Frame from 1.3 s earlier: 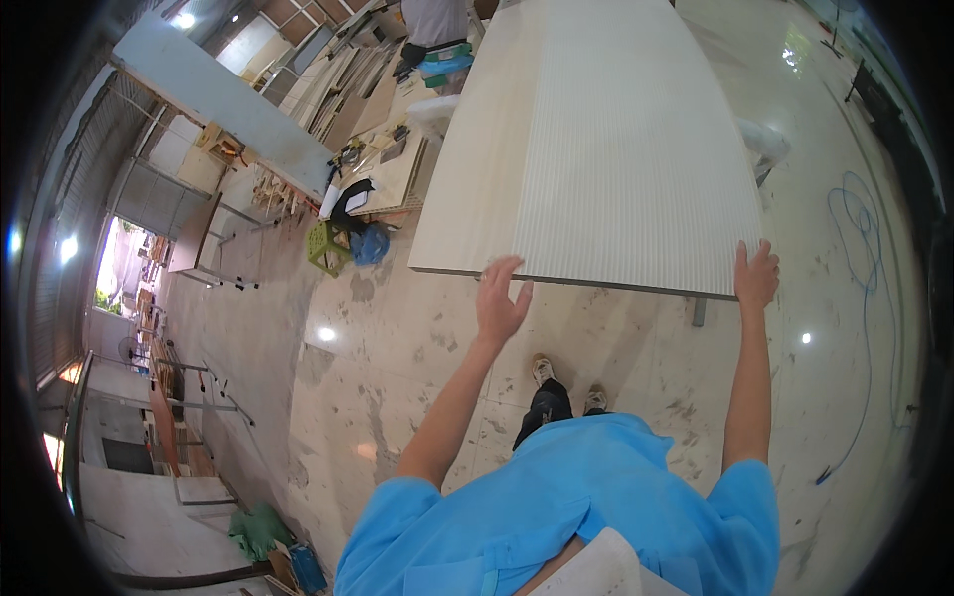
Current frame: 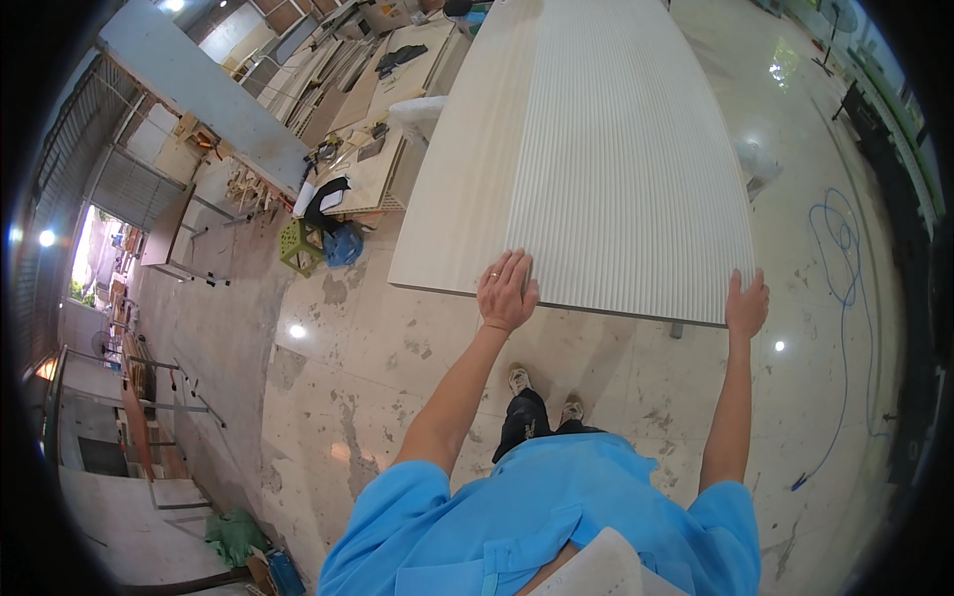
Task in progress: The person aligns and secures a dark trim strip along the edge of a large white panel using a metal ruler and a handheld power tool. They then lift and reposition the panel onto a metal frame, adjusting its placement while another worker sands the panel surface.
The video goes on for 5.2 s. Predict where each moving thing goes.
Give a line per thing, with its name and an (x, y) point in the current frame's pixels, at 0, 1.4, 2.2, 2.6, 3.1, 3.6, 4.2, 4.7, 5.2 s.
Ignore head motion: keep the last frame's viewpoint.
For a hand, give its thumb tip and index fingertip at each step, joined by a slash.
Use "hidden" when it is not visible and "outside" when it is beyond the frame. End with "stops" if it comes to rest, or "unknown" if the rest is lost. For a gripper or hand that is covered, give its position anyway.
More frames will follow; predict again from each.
left hand: (531, 282)/(527, 256) (531, 283)/(526, 256) (533, 281)/(528, 256) (528, 325)/(525, 302) (472, 467)/(472, 473) (495, 464)/(498, 463) (489, 508)/(493, 508) (513, 518)/(516, 516) (516, 545)/(518, 542)
right hand: (737, 273)/(760, 270) (737, 275)/(761, 271) (737, 273)/(760, 270) (736, 272)/(759, 267) (760, 287)/(780, 285) (659, 445)/(665, 449) (647, 486)/(652, 484) (645, 497)/(647, 494) (653, 525)/(654, 525)

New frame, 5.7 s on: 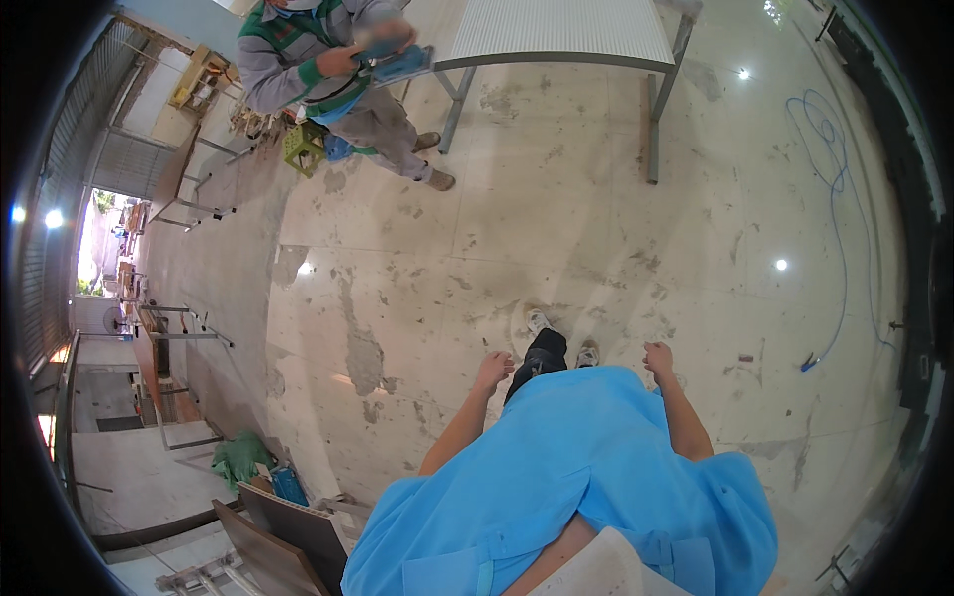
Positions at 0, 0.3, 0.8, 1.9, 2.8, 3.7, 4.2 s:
left hand: (506, 355)/(511, 355) (512, 350)/(515, 352) (509, 360)/(511, 362) (496, 371)/(500, 371) (414, 377)/(420, 376) (364, 253)/(370, 256) (407, 81)/(420, 89)
right hand: (644, 344)/(645, 347) (645, 346)/(647, 351) (641, 344)/(643, 347) (638, 355)/(640, 358) (541, 324)/(547, 327) (374, 130)/(383, 108) (378, 151)/(385, 154)

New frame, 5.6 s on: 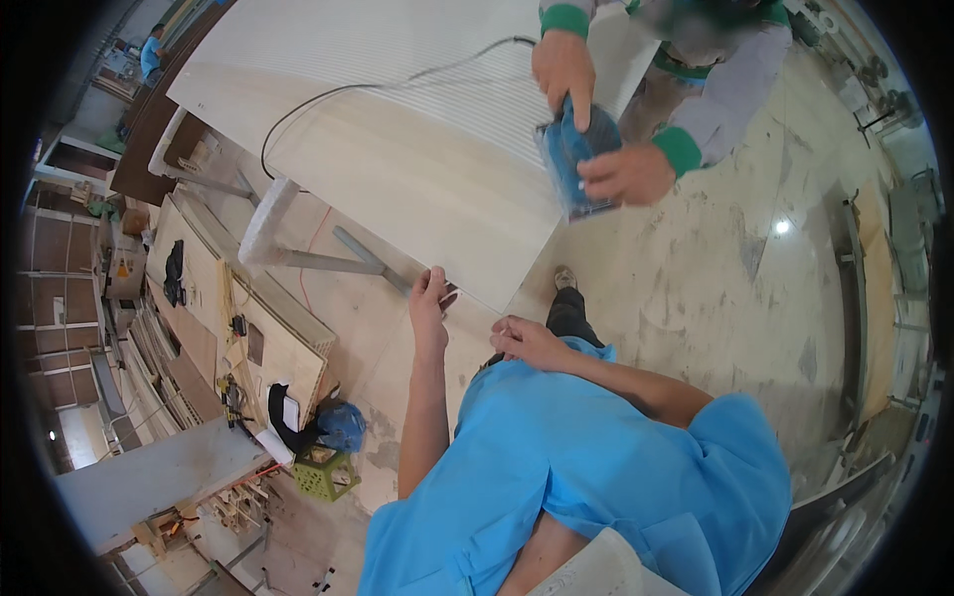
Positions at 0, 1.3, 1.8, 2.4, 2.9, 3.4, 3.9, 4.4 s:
left hand: (436, 267)/(444, 272) (430, 348)/(441, 348) (457, 377)/(464, 381) (454, 369)/(462, 371) (456, 365)/(463, 368) (457, 364)/(464, 366) (458, 366)/(463, 369) (429, 336)/(442, 335)
right hand: (494, 335)/(495, 333) (515, 379)/(521, 365) (514, 377)/(520, 363) (511, 370)/(518, 357) (509, 362)/(515, 350) (508, 359)/(513, 344) stops

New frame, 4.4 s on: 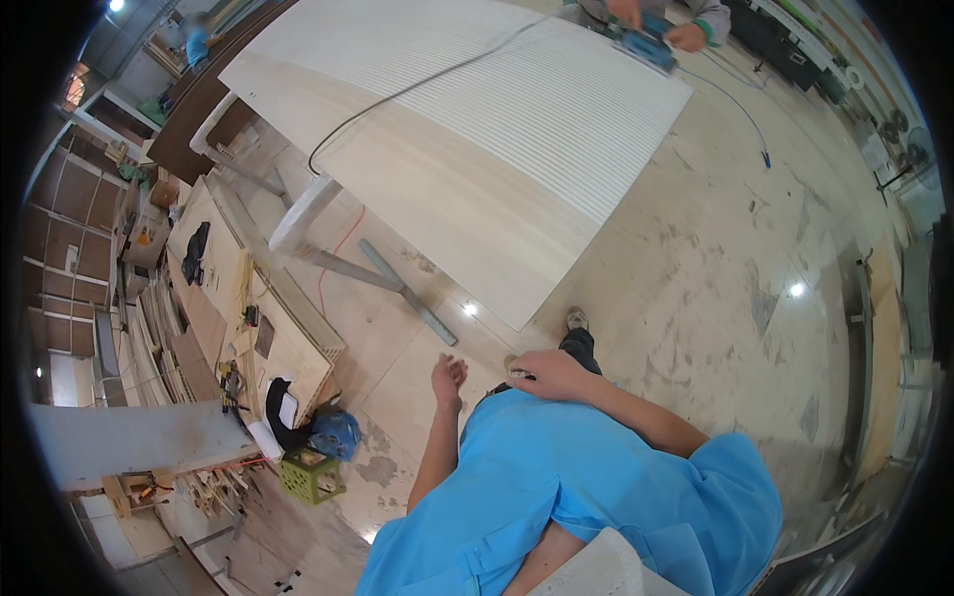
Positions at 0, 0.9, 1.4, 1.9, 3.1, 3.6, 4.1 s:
left hand: (441, 354)/(453, 356) (460, 264)/(470, 268) (465, 265)/(473, 275) stops
right hand: (514, 382)/(516, 371) (505, 294)/(503, 261) stops

